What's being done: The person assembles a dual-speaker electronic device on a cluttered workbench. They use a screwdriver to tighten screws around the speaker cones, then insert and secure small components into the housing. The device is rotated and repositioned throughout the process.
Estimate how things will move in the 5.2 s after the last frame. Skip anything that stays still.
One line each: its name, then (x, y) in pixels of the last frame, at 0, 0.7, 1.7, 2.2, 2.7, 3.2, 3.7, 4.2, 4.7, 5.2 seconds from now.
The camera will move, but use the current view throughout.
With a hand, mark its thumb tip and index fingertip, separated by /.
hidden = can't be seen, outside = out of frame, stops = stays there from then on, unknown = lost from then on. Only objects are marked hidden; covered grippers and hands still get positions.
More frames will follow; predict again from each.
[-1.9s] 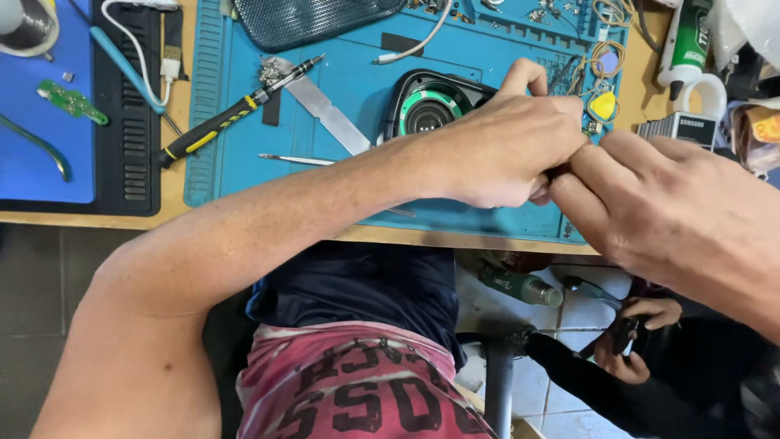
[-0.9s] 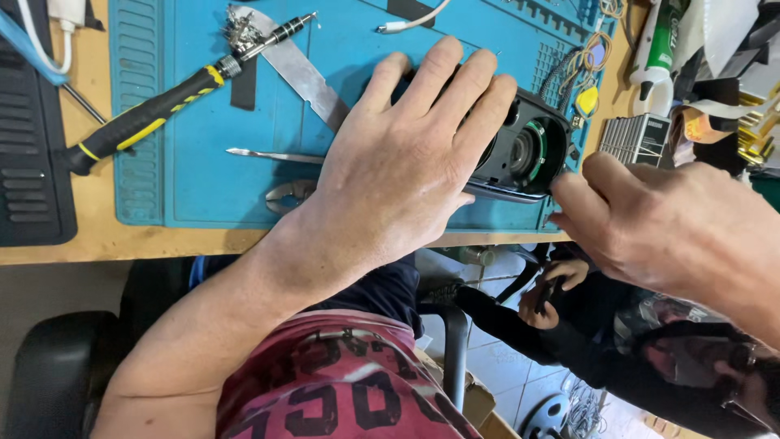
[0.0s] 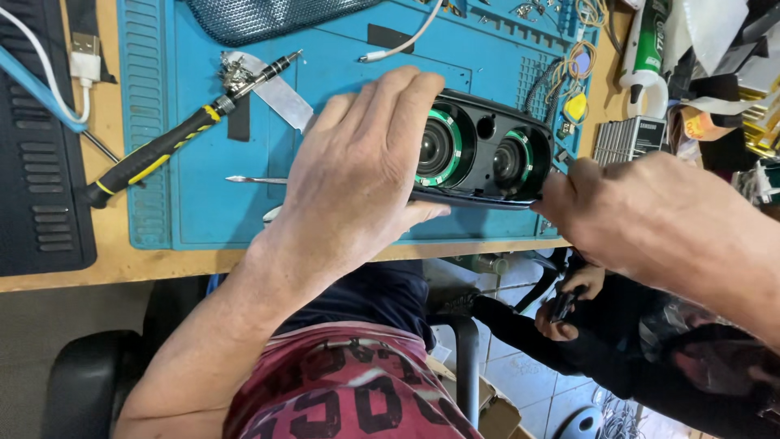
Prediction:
black dual-speaker housing with green rings: (457, 149) (458, 146) (461, 146) (531, 175) (632, 189) (615, 175) (605, 166) (586, 182) (614, 192) (572, 175)
slim black screwdriver with silver cap: hidden hidden hidden (696, 251) (631, 268) outside outside outside (581, 109) (543, 138)
left hand: (447, 216)/(434, 87) (447, 214)/(435, 88) (497, 208)/(539, 110) (553, 236)/(603, 148) (670, 268)/(612, 249) (579, 6)/(538, 38) (564, 2)/(554, 15) (548, 0)/(537, 12) (603, 131)/(602, 122) (575, 160)/(573, 151)
right hand: (600, 191)/(596, 206) (600, 189)/(581, 200) (584, 197)/(581, 208) (692, 248)/(707, 249) (582, 255)/(679, 158) (622, 234)/(609, 148) (642, 205)/(615, 138) (638, 194)/(609, 133) (593, 198)/(589, 146) (564, 161)/(553, 164)

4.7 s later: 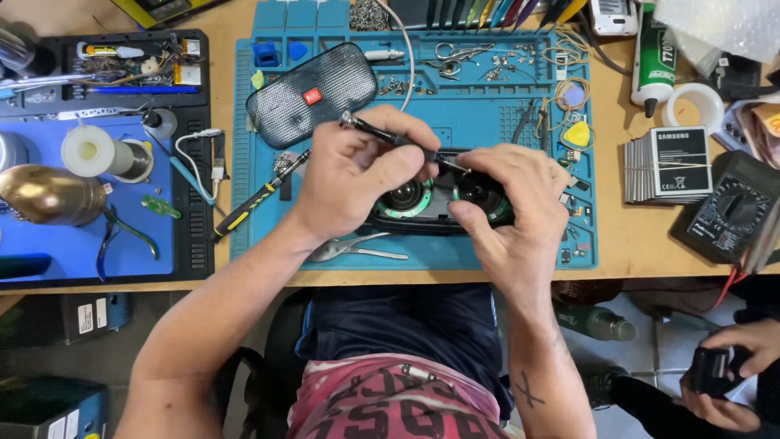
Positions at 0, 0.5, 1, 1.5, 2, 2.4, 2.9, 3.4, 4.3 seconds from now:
black dual-speaker housing with green rings: (441, 191) (428, 186) (431, 185) (431, 184) (431, 184) (429, 185) (428, 184) (422, 185) (360, 182)
slim black screwdriver with silver cap: (400, 141) (390, 165) (387, 161) (386, 163) (389, 167) (388, 169) (386, 178) (384, 192) (365, 120)
left hand: (420, 152)/(432, 146) (411, 174)/(427, 170) (412, 173)/(426, 173) (410, 171)/(423, 174) (413, 175)/(426, 176) (415, 176)/(422, 175) (411, 183)/(420, 184) (408, 191)/(409, 197) (381, 136)/(373, 119)
right hand: (449, 201)/(463, 165) (454, 180)/(452, 184) (440, 183)/(442, 190) (438, 184)/(441, 190) (435, 179)/(438, 188) (433, 179)/(436, 188) (433, 182)/(437, 191) (435, 174)/(428, 190) (362, 216)/(404, 152)

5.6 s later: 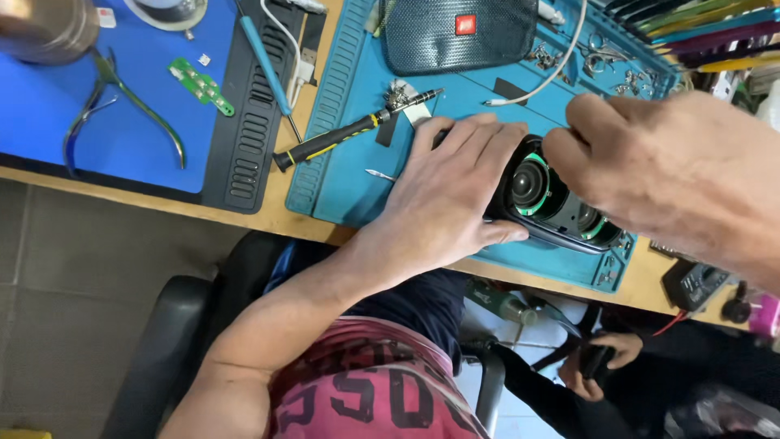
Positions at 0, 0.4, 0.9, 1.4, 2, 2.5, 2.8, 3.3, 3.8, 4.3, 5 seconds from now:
left hand: (522, 243)/(521, 129) (519, 240)/(507, 124) stops
right hand: (605, 132)/(611, 163) (596, 137)/(591, 143) (559, 156)/(599, 156) (608, 145)/(614, 164) (571, 154)/(591, 153) (599, 137)/(601, 163) (582, 143)/(586, 163) (585, 152)/(575, 163) (578, 142)/(576, 156) (577, 142)/(579, 156) (577, 148)/(588, 162)

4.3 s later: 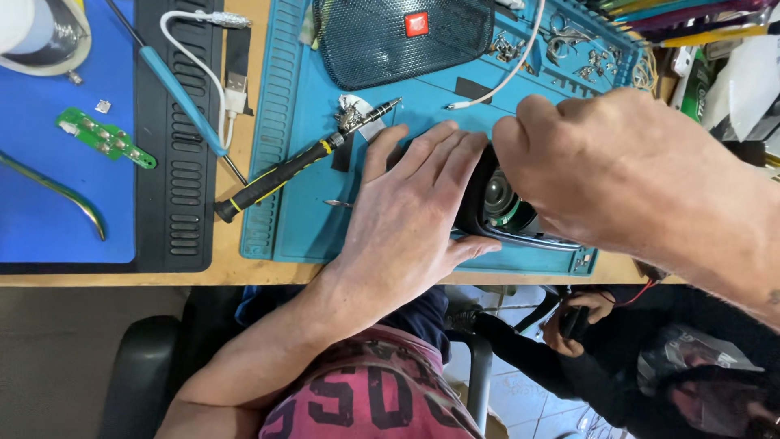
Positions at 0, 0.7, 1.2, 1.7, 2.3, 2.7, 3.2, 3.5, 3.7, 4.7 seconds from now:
black dual-speaker housing with green rings: (492, 189) (492, 190) (491, 191) (492, 187) (541, 202) stops
slim black screwdriver with silver cap: hidden hidden hidden hidden (678, 231) (656, 228) (618, 70) (621, 74) (617, 57) (740, 92)
left hand: (498, 251)/(480, 139) (499, 254)/(481, 142) (498, 253)/(480, 142) (499, 254)/(485, 139) (613, 257)/(586, 191) (700, 241)/(649, 222) (636, 89)/(629, 91) (649, 97)/(637, 95) (634, 81)/(626, 86) (759, 110)/(725, 114)
right hand: (552, 147)/(556, 164) (552, 151)/(565, 167) (540, 152)/(549, 167) (552, 159)/(556, 162) (657, 205)/(669, 181) (614, 261)/(705, 189) (608, 246)/(613, 236) (608, 239)/(611, 235) (605, 249)/(608, 244) (603, 231)/(616, 223)

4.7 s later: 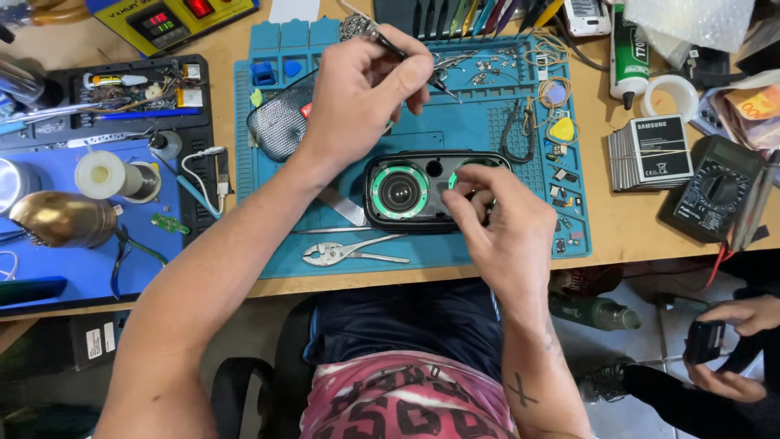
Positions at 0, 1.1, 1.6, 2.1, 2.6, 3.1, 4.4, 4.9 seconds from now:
black dual-speaker housing with green rings: (439, 191) (439, 191) (439, 191) (439, 191) (443, 187) (441, 188) (379, 198) (382, 198)
slim black screwdriver with silver cap: (408, 60) (365, 174) (368, 177) (385, 196) (360, 187) (350, 178) (388, 204) hidden
left hand: (427, 62)/(428, 73) (382, 182)/(399, 184) (384, 188)/(396, 188) (406, 203)/(399, 193) (381, 196)/(386, 191) (368, 192)/(365, 190) (362, 199)/(360, 218) (411, 246)/(353, 165)
right hand: (451, 190)/(458, 180) (411, 196)/(413, 208) (413, 196)/(413, 207) (418, 199)/(443, 227) (416, 211)/(411, 201) (399, 213)/(402, 203) (435, 201)/(407, 223) (410, 177)/(427, 219)

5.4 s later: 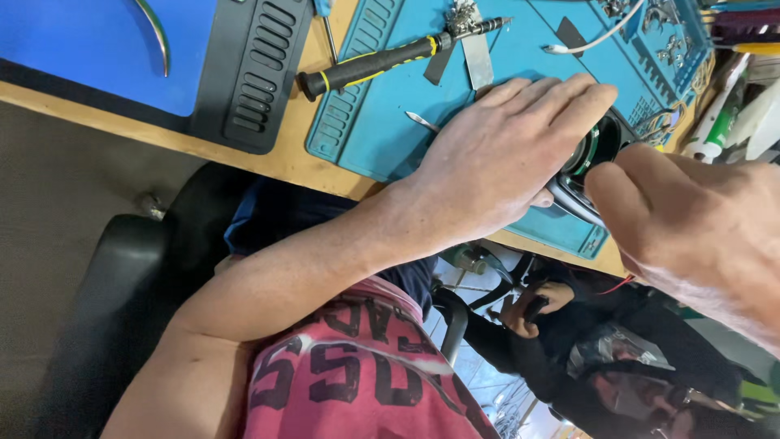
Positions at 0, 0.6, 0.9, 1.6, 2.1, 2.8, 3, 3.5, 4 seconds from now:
black dual-speaker housing with green rings: (567, 152) (562, 150) (561, 149) (561, 149) (561, 150) (564, 150) (563, 151) (586, 172) (702, 220)
slim black screwdriver with silver cap: hidden hidden hidden hidden hidden hidden hidden (662, 243) (619, 264)
left hand: (547, 202)/(608, 95) (551, 200)/(600, 92) (543, 175)/(594, 96) (557, 193)/(602, 98) (552, 191)/(603, 95) (540, 195)/(600, 98) (539, 208)/(603, 96) (535, 219)/(629, 123) (637, 238)/(745, 170)
right hand: (663, 175)/(641, 219) (618, 181)/(624, 211) (601, 172)/(625, 207) (662, 164)/(626, 203) (582, 186)/(641, 212) (630, 191)/(629, 226) (567, 184)/(635, 225) (649, 234)/(662, 230) (618, 252)/(609, 250)

